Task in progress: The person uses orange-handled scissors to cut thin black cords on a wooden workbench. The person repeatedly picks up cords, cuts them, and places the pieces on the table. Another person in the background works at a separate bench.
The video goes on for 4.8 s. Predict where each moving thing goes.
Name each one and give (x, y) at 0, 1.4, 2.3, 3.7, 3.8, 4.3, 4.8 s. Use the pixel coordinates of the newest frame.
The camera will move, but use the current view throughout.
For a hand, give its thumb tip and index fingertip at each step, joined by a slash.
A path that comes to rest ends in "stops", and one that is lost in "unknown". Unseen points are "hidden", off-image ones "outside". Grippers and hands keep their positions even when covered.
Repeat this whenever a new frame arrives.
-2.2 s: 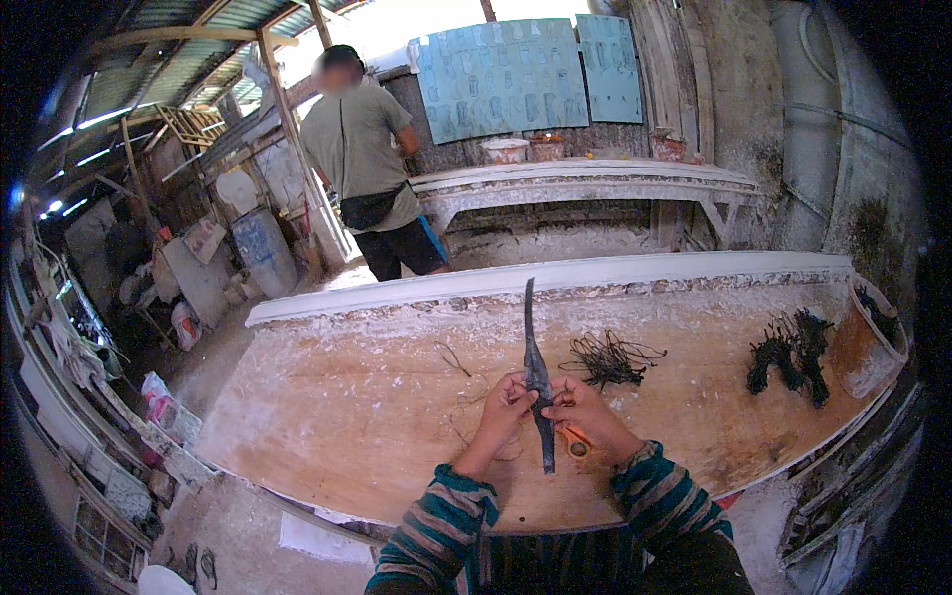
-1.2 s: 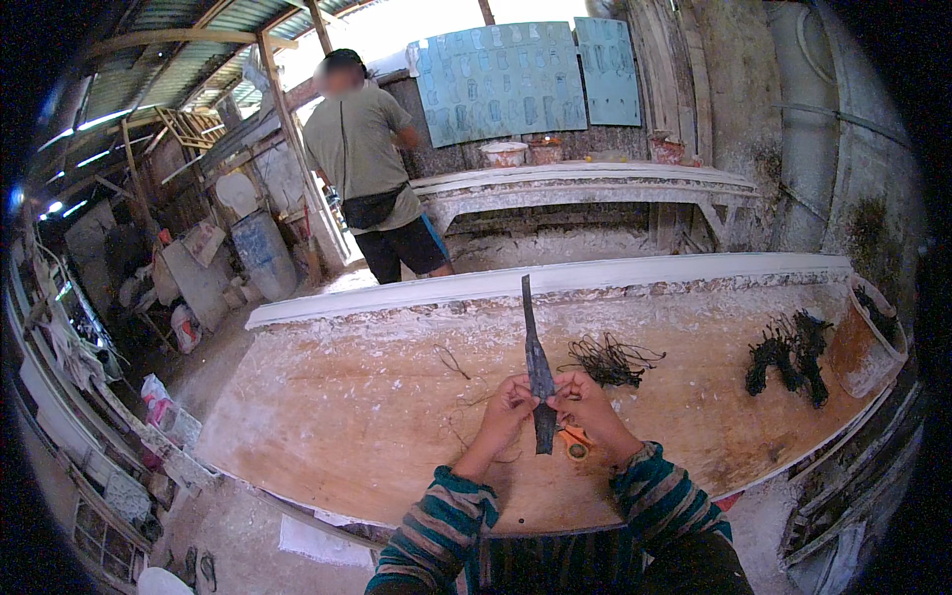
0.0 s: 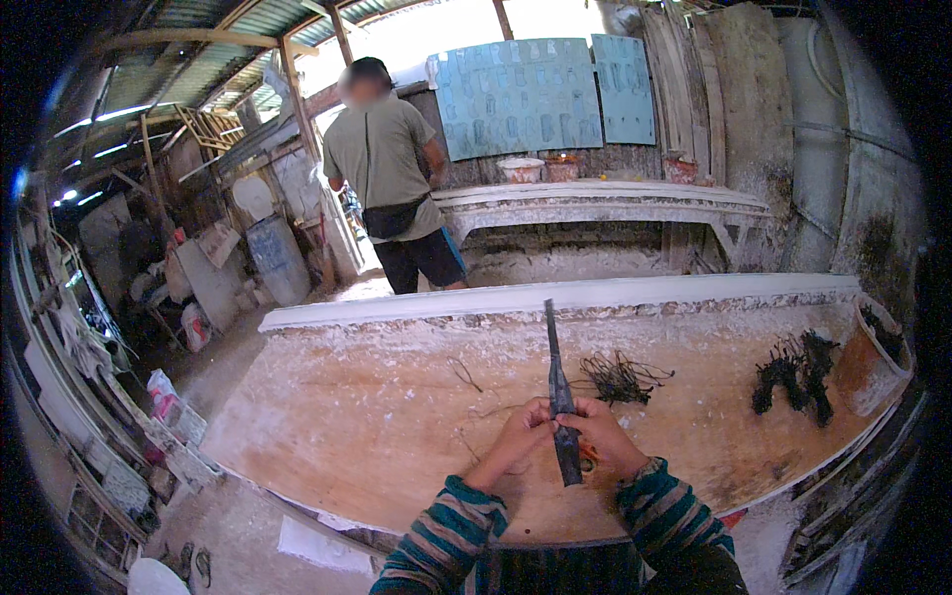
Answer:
long flat black strip: (561, 402) (550, 437) (553, 437) (559, 448) stops

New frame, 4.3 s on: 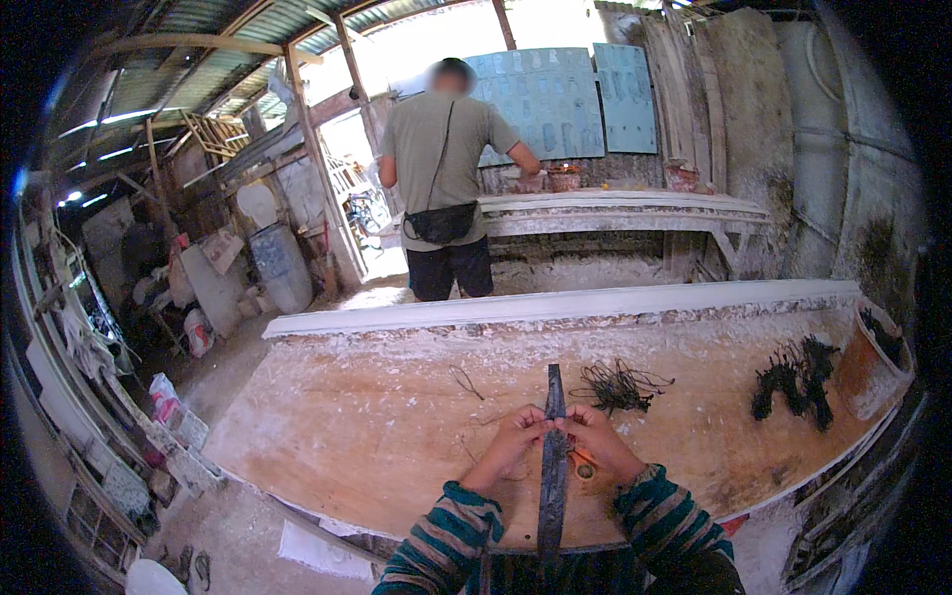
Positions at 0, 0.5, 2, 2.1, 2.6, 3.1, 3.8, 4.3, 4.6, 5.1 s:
long flat black strip: (555, 458) (554, 461) (558, 464) (558, 464) (560, 467) (562, 479) (563, 485) (580, 476) (581, 474) (569, 476)
left hand: (548, 421)/(546, 421) (549, 422)/(543, 424) (550, 423)/(544, 425) (550, 423)/(543, 425) (552, 425)/(546, 425) (556, 425)/(554, 430) (549, 421)/(545, 426) (559, 430)/(557, 433) (569, 441)/(566, 441) (563, 442)/(564, 440)

